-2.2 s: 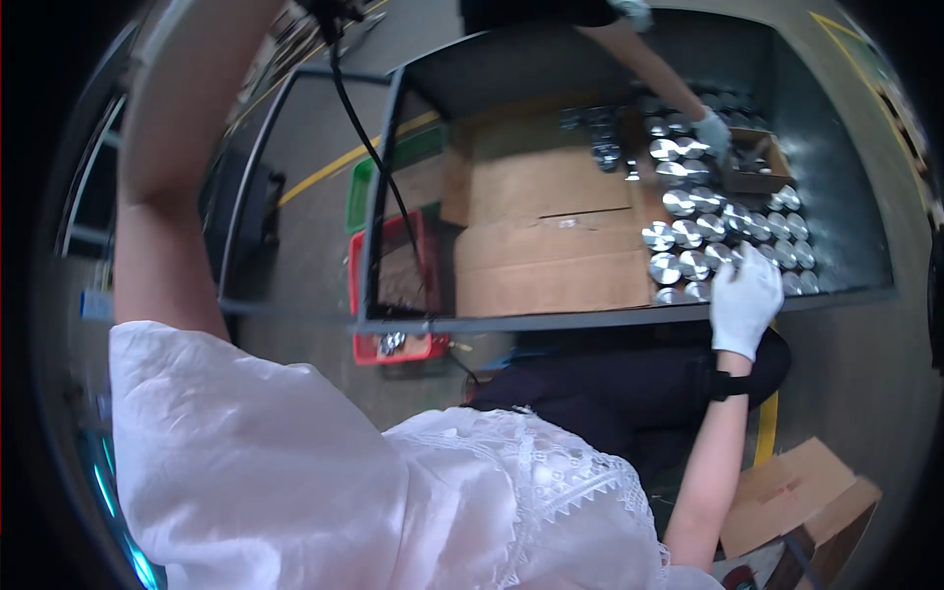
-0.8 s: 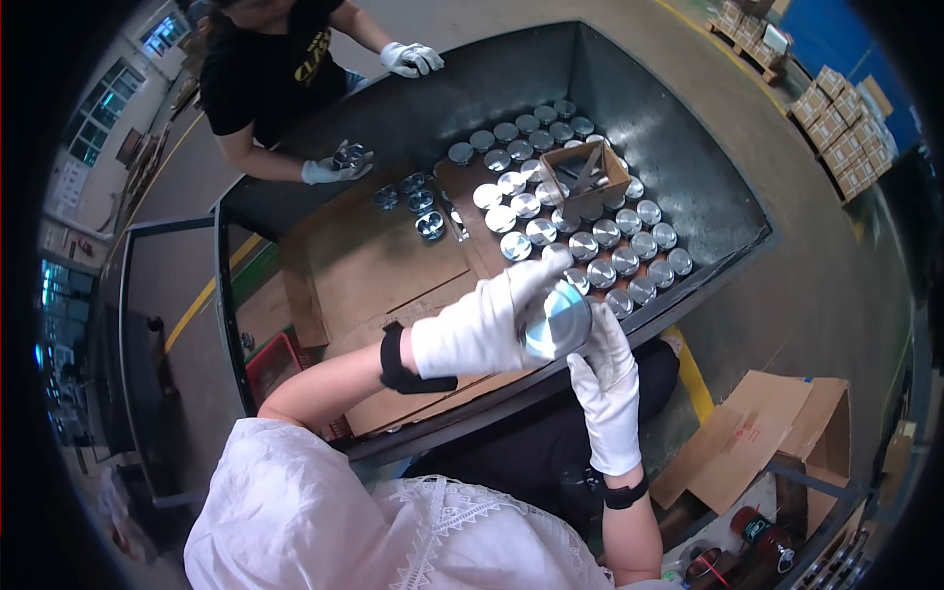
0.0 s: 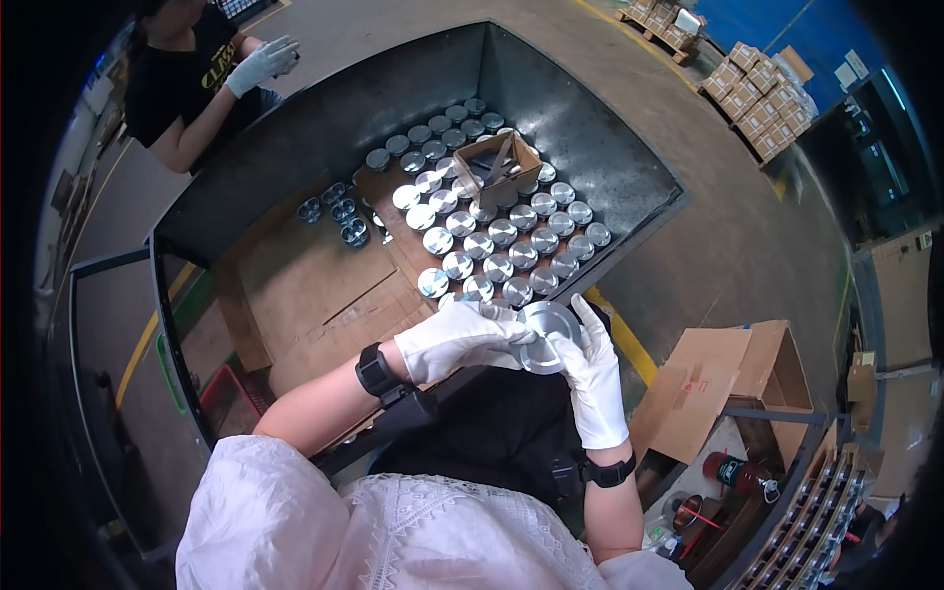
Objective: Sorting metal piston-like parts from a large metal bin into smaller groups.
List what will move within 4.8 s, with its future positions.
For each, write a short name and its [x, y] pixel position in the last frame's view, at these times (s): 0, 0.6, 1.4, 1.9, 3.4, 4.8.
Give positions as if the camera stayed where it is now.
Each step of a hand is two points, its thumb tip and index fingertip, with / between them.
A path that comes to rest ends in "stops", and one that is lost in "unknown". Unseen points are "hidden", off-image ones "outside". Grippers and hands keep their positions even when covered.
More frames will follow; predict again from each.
silver metal piston: [544, 336] [565, 323] [559, 340] [563, 340] [564, 356] [430, 344]
left hand: [521, 329]/[533, 326] [550, 350]/[548, 307] [560, 360]/[555, 315] [560, 363]/[547, 323] [557, 377]/[545, 322] [435, 353]/[424, 343]
right hand: [555, 339]/[573, 299] [602, 344]/[555, 320] [598, 351]/[582, 323] [601, 342]/[546, 323] [593, 336]/[563, 314] [498, 337]/[503, 317]

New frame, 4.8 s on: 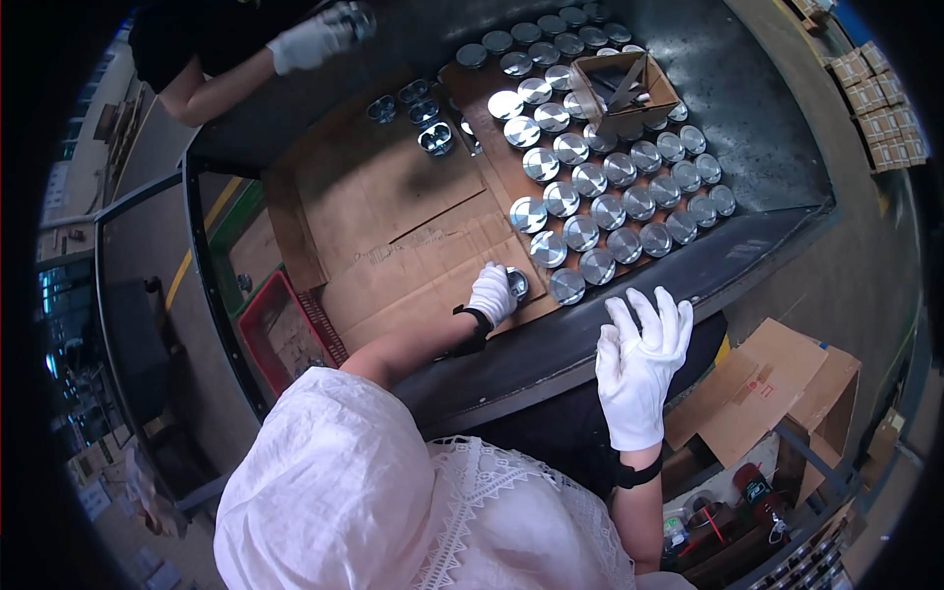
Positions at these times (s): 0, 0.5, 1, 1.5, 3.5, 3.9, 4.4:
silver metal piston: [568, 286] [567, 286] [577, 304] [695, 461] [714, 426] [708, 408] [705, 464]
left hand: [514, 289]/[503, 275] [563, 289]/[569, 273] [565, 297]/[575, 244] [629, 409]/[639, 321] [655, 363]/[670, 334] [636, 349]/[658, 319] [674, 431]/[698, 405]
right hand: [606, 332]/[618, 306] [605, 332]/[617, 306] [604, 328]/[624, 296] [665, 377]/[696, 327] [659, 395]/[729, 352] [638, 379]/[719, 354] [725, 382]/[711, 354]

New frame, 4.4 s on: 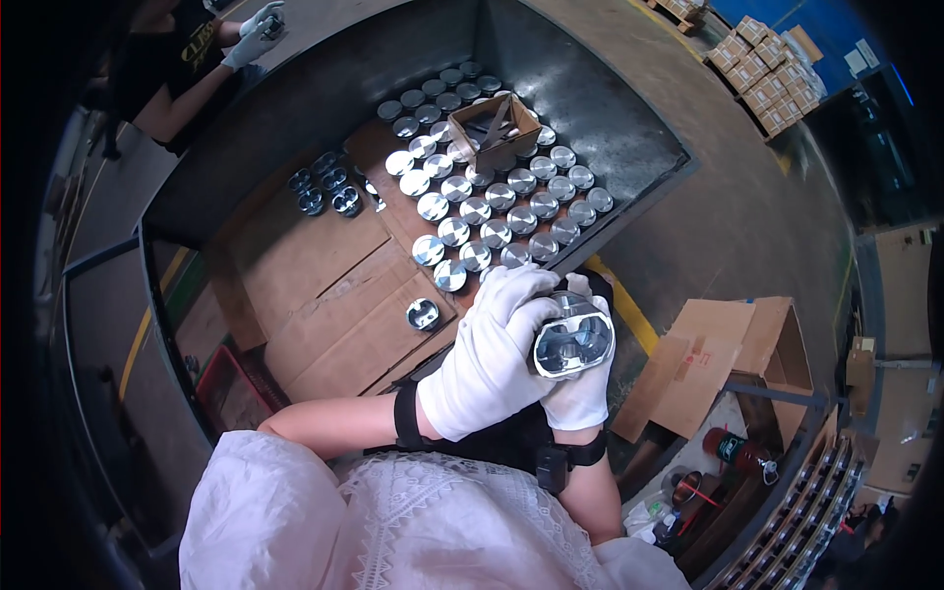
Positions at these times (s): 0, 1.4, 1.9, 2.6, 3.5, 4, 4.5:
silver metal piston: [571, 338] hidden [400, 286] stops
silver metal piston: [428, 251] [432, 254] [426, 243] [548, 294] [558, 306] [542, 302] [562, 297]
left hand: [562, 352]/[556, 307] [431, 271]/[422, 243] [437, 265]/[415, 225] [533, 335]/[515, 299] [563, 324]/[554, 288] [544, 321]/[533, 282] [534, 313]/[529, 275]
right hand: [600, 306]/[571, 283] [495, 298]/[501, 269] [493, 291]/[502, 267] [561, 316]/[575, 291] [599, 306]/[565, 282] [585, 295]/[531, 279] [533, 319]/[596, 280]

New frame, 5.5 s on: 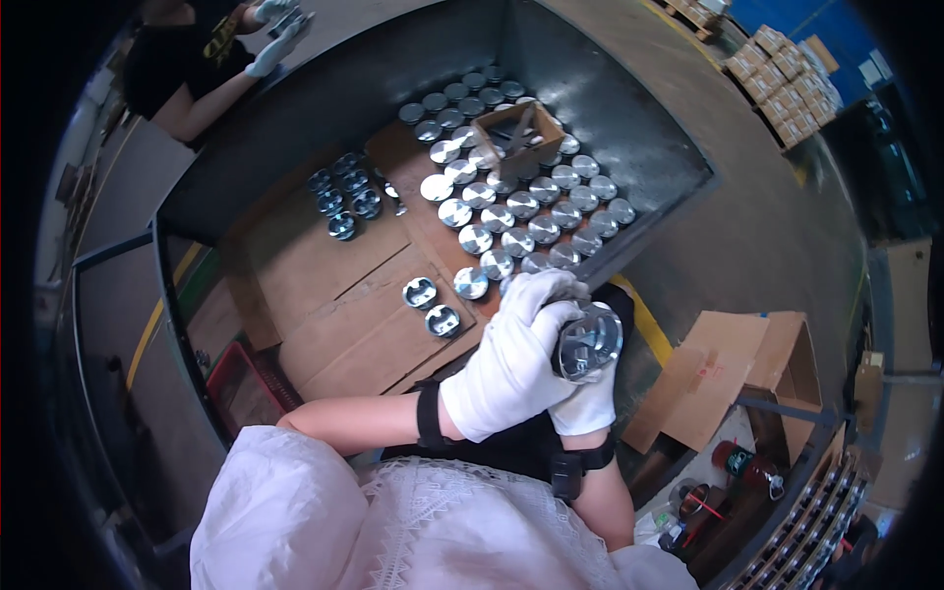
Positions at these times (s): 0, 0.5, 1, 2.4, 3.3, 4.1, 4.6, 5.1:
silver metal piston: [586, 339] [393, 235] [406, 262] stops
silver metal piston: [470, 283] [470, 283] [470, 283] [568, 312] [574, 312] [558, 313] [580, 314] [569, 307]
left hand: [586, 363]/[579, 308] [399, 250]/[386, 238] [417, 275]/[401, 262] [552, 364]/[543, 281] [561, 337]/[560, 288] [566, 335]/[554, 298] [560, 333]/[556, 299] [543, 318]/[543, 283]
right hand: [610, 318]/[581, 304] [532, 291]/[527, 270] [534, 294]/[530, 274] [593, 324]/[606, 291] [616, 317]/[572, 295] [604, 316]/[576, 292] [597, 335]/[600, 293] [534, 329]/[604, 302]

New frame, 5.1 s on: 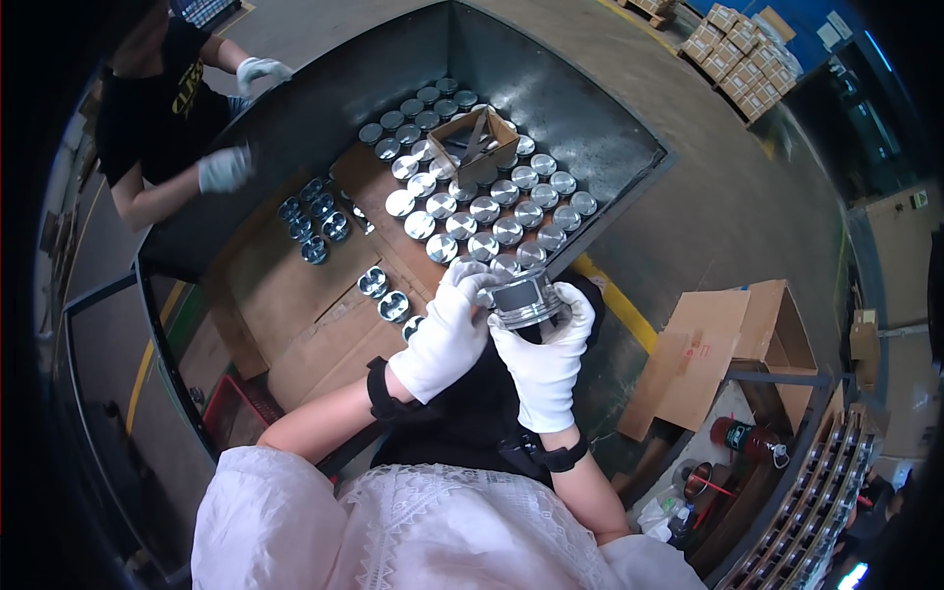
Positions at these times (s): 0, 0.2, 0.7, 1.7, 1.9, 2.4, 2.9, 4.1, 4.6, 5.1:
silver metal piston: [524, 299] [519, 300] [500, 313] [360, 260] [355, 258] [361, 262] stops
left hand: [497, 313]/[492, 279] [494, 299]/[484, 270] [509, 329]/[497, 282] [366, 271]/[352, 256] [364, 271]/[348, 251] [366, 276]/[353, 257] [374, 279]/[359, 261] [419, 330]/[415, 316] [386, 289]/[389, 278] [380, 291]/[377, 281]
right hand: [489, 324]/[555, 289] [522, 318]/[540, 282] [540, 293]/[508, 278] [489, 291]/[476, 277] stops

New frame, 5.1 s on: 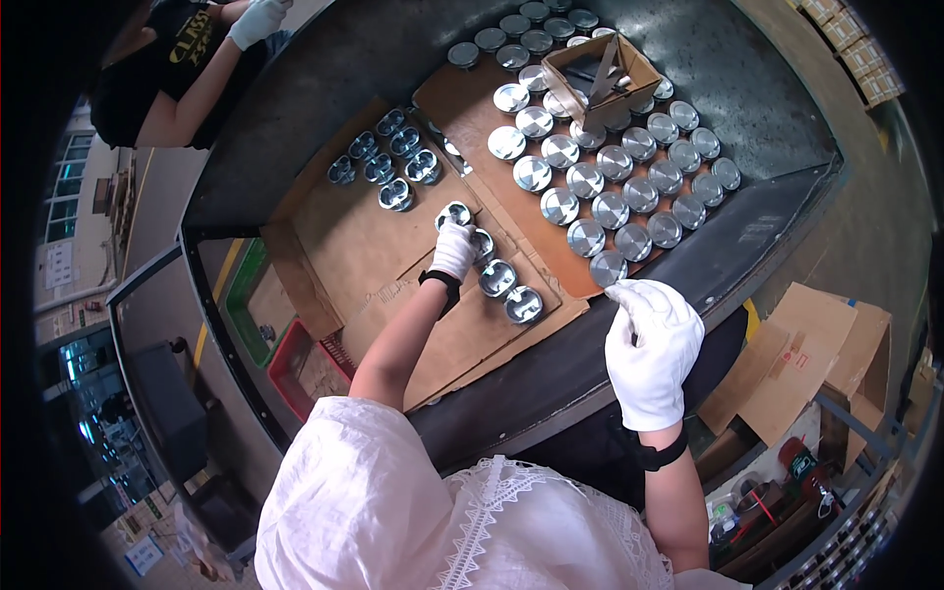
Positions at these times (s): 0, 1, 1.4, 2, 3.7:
silver metal piston: [559, 206] [559, 206] [548, 204] [590, 568] [716, 529]
left hand: [474, 241]/[471, 229] [509, 241]/[505, 228] [549, 203]/[548, 191] [571, 379]/[640, 346] [691, 426]/[696, 404]
right hand: [628, 310]/[620, 293] [631, 311]/[623, 295] [613, 309]/[607, 291] [591, 371]/[630, 286] [719, 384]/[677, 360]

